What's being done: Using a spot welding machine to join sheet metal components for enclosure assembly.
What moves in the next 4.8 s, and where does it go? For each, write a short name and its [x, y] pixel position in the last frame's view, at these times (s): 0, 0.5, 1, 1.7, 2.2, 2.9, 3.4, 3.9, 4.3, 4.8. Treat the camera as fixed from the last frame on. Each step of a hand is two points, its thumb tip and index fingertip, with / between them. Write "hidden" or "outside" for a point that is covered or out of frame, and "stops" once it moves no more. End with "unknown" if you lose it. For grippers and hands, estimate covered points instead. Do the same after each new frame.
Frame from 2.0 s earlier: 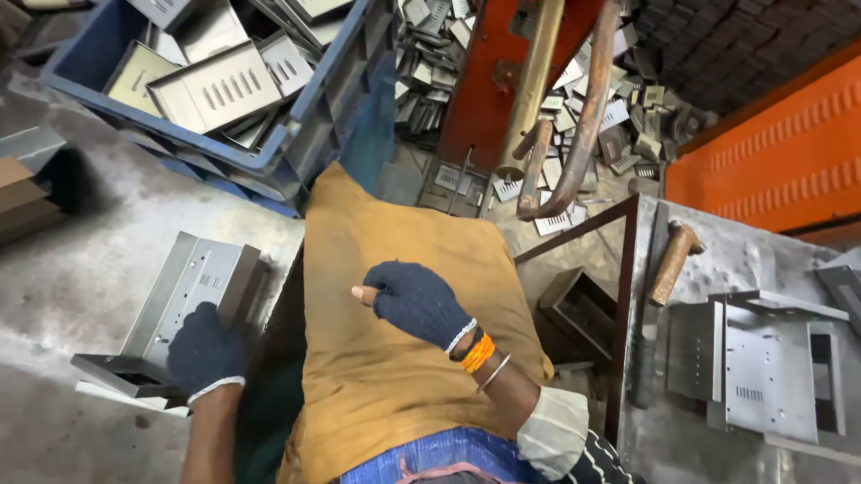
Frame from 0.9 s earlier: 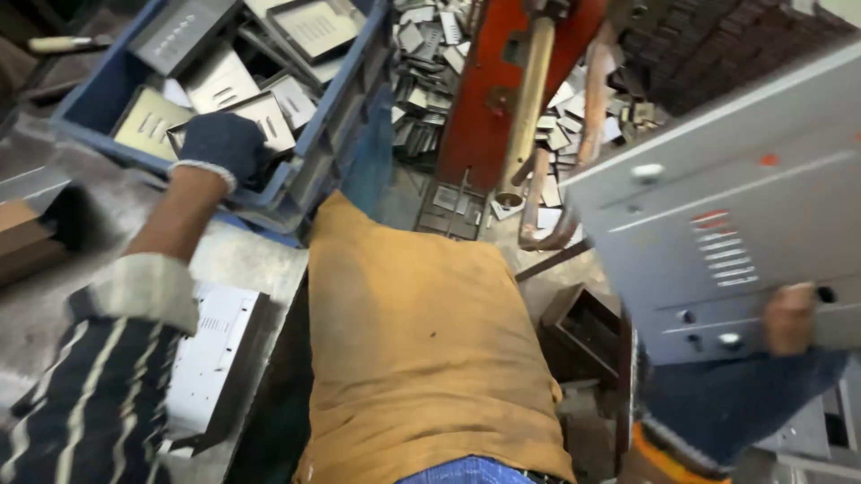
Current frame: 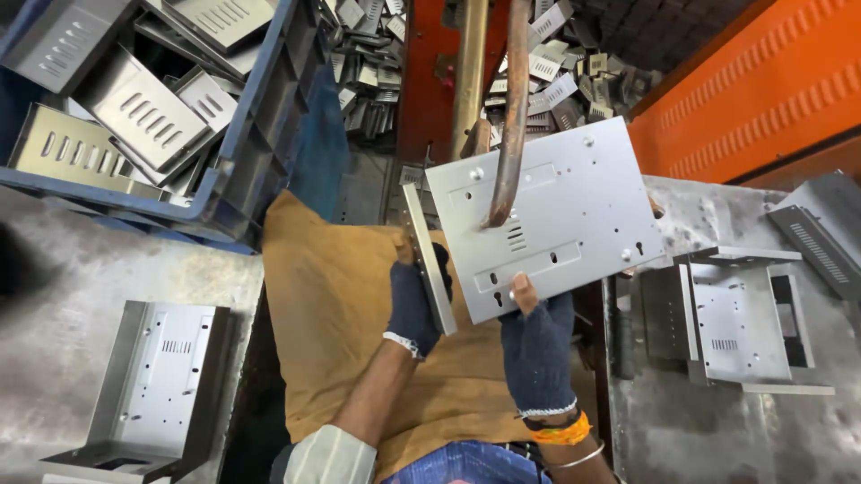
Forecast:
folded sheet metal chassis: [543, 218] [540, 205] [553, 141] [555, 125] [556, 134] [552, 156] [549, 145] [554, 141] [525, 137] [495, 138]
left hand: [410, 244]/[439, 258] [418, 219]/[450, 212] [477, 210]/[429, 137] [481, 196]/[434, 121] [460, 197]/[435, 139] [449, 205]/[466, 181] [445, 236]/[458, 197] [515, 249]/[472, 177] [462, 241]/[431, 173] [428, 240]/[406, 186]
right hand: [522, 278]/[535, 250] [528, 269]/[538, 243] [535, 205]/[546, 177] [535, 185]/[538, 164] [536, 196]/[546, 165] [592, 191]/[577, 176] [589, 183]/[594, 162] [605, 160]/[591, 137] [576, 166]/[563, 136] [542, 168]/[530, 143]

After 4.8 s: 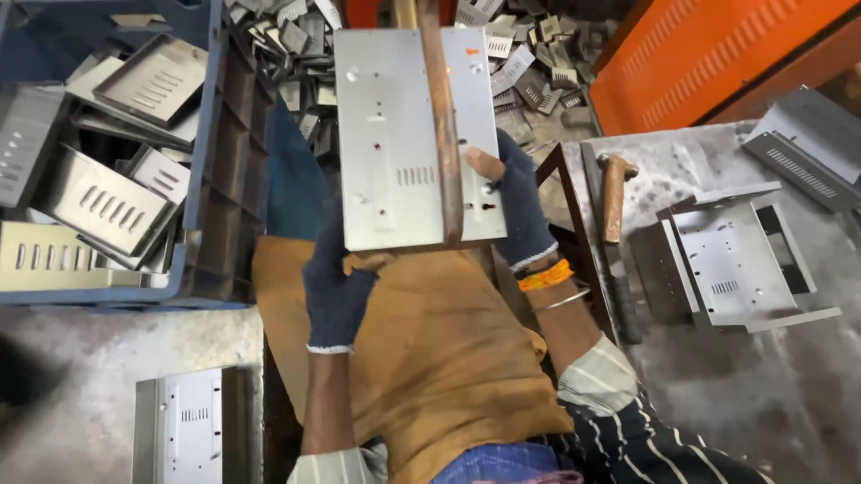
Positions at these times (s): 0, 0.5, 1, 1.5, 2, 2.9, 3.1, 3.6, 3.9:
folded sheet metal chassis: [418, 138] [453, 129] [465, 130] [450, 227] [484, 193] [411, 267] [391, 290] [313, 206] [319, 206]
small louvered metal end panel: hidden hidden hidden [376, 213] [372, 219] [377, 288] [459, 297] [423, 218] [428, 213]
left hand: [380, 252]/[344, 206] [424, 249]/[378, 197] [442, 250]/[382, 208] [402, 218]/[358, 161] [404, 247]/[376, 167] [305, 302]/[318, 276] [353, 266]/[348, 292] [372, 182]/[344, 199] [376, 188]/[353, 201]
right hand: [470, 156]/[456, 133] [506, 139]/[490, 120] [528, 153]/[513, 136] [438, 172]/[456, 206] [433, 188]/[465, 212] [447, 249]/[462, 287] [511, 247]/[500, 237] [413, 246]/[439, 170] [419, 250]/[441, 182]

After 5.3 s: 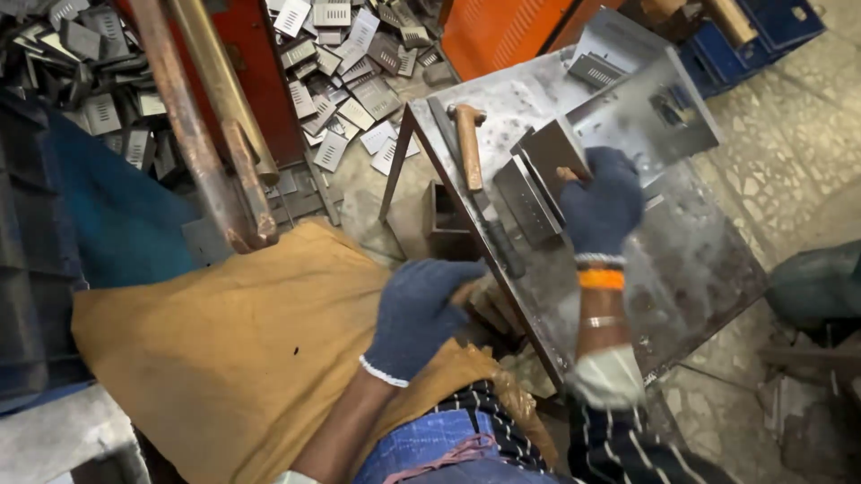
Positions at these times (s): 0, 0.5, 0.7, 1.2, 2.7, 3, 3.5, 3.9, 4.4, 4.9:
folded sheet metal chassis: [626, 134] [550, 203] stops
folded sheet metal chassis: outside outside outside outside [87, 376] [24, 379] [331, 151] [289, 232] [314, 221] [276, 188]
small louvered metal end panel: [554, 161] [517, 218] stops
small louvered metal end panel: outside outside outside outside outside outside outside [254, 326] [255, 296] hidden
left hand: [476, 289]/[478, 270] [207, 356]/[211, 337] outside outside outside outside outside [194, 318]/[243, 308] [172, 263]/[241, 219] [271, 302]/[174, 247]
right hand: [563, 170]/[588, 158] [449, 187]/[455, 180] [282, 383]/[248, 375] outside [190, 397]/[205, 348] [181, 413]/[197, 354] [392, 184]/[395, 150] [336, 282]/[339, 251] [336, 297]/[348, 252] [314, 258]/[318, 209]

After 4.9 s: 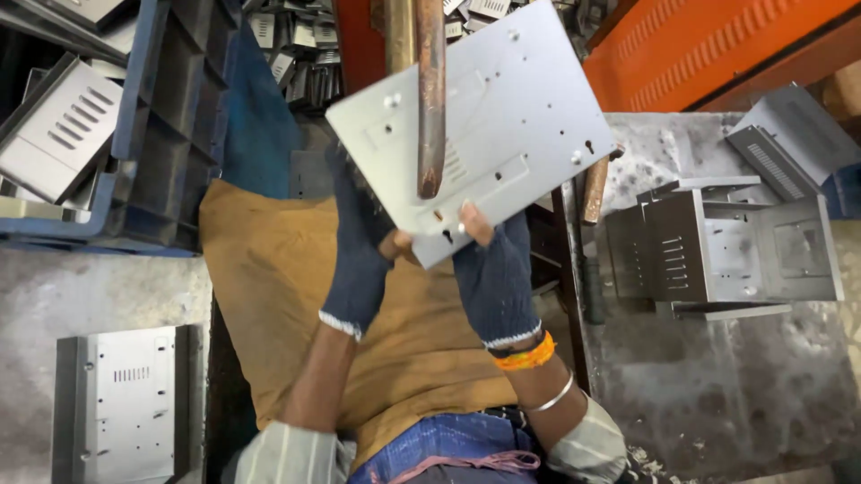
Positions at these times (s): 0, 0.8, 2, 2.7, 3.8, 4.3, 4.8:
folded sheet metal chassis: [471, 132] [488, 87] [503, 106] [485, 78] [398, 96] [409, 69] [471, 93]
left hand: [415, 234]/[341, 153] [410, 171]/[352, 87] [393, 187]/[414, 152] [405, 201]/[410, 157] [347, 223]/[326, 172] [341, 208]/[316, 166] [440, 233]/[395, 176]
right hand: [471, 210]/[482, 168] [467, 169]/[483, 131] [549, 140]/[550, 113] [541, 109]/[526, 84] [460, 123]/[457, 94] [476, 103]/[462, 79] [536, 111]/[521, 91]

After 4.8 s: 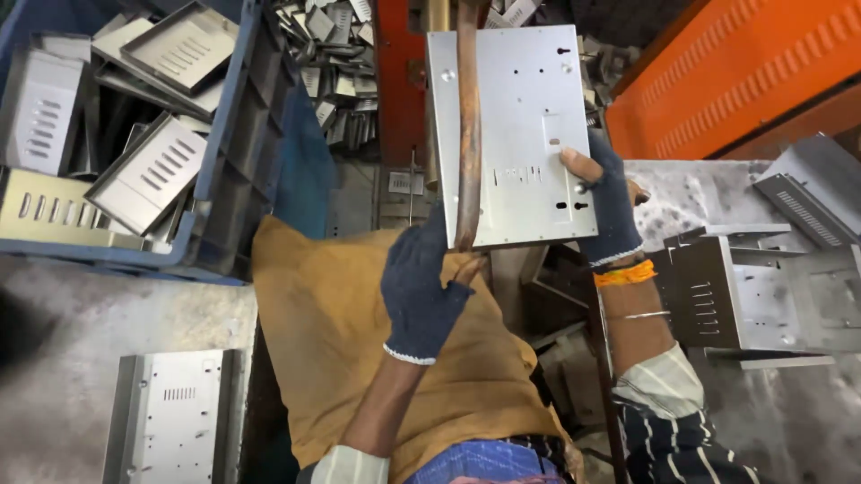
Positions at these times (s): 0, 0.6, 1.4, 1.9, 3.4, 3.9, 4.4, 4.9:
folded sheet metal chassis: [511, 137] [491, 245] [542, 190] [534, 198] [377, 191] [392, 174] [687, 297] [757, 264]
folded sheet metal chassis: [171, 419] [171, 419] [171, 419] [171, 419] [171, 419] [171, 419] [171, 419] [186, 357]
small louvered metal end panel: hidden [433, 207] [429, 212] [427, 216] hidden [502, 205] hidden hidden
left hand: [481, 259]/[444, 206] [443, 212]/[408, 159] [446, 242]/[428, 159] [416, 206]/[415, 162] [450, 204]/[420, 211] [458, 201]/[432, 201] [342, 302]/[340, 285] [189, 341]/[173, 333]
right hand: [568, 153]/[553, 135] [493, 198]/[491, 185] [482, 199]/[504, 216] [481, 213]/[499, 219] [474, 248]/[498, 180] [533, 196]/[505, 177] outside/[799, 323] [763, 290]/[763, 305]

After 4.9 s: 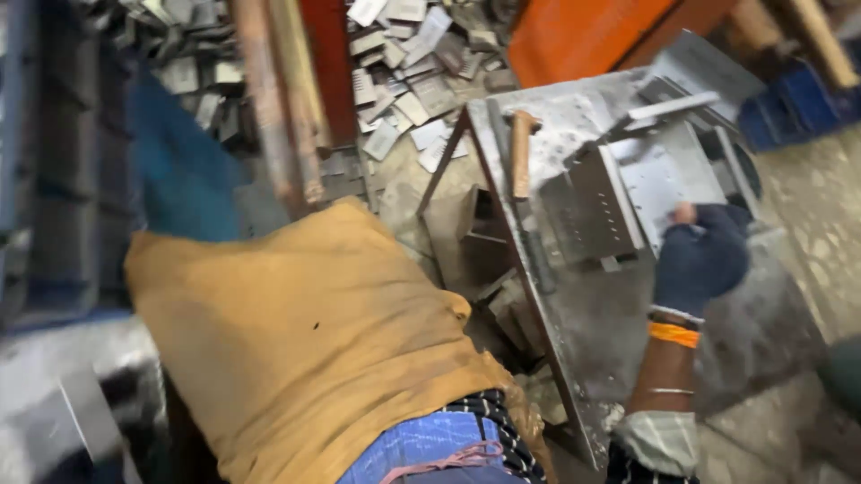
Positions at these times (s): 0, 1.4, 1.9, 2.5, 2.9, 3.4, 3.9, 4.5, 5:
folded sheet metal chassis: [659, 181] [625, 189] stops
folded sheet metal chassis: [67, 437] [413, 83] [348, 167] [368, 178] [362, 176] [367, 171] [341, 110] [318, 97] [300, 100]
small louvered metal end panel: hidden outside [253, 252] [311, 277] [313, 270] hidden hidden hidden hidden
left hand: [66, 418]/[47, 413] outside [261, 263]/[295, 236] [269, 238]/[311, 214] [265, 227]/[309, 200] [322, 275]/[294, 217] [281, 203]/[244, 171] [265, 190]/[238, 157] [263, 196]/[233, 162]
right hand: [664, 207]/[667, 221] [493, 141]/[503, 95] [382, 235]/[398, 206] [377, 249]/[398, 212] [374, 237]/[392, 204] [391, 236]/[409, 198] [348, 171]/[367, 131] [336, 150]/[348, 114] [330, 154]/[345, 119]

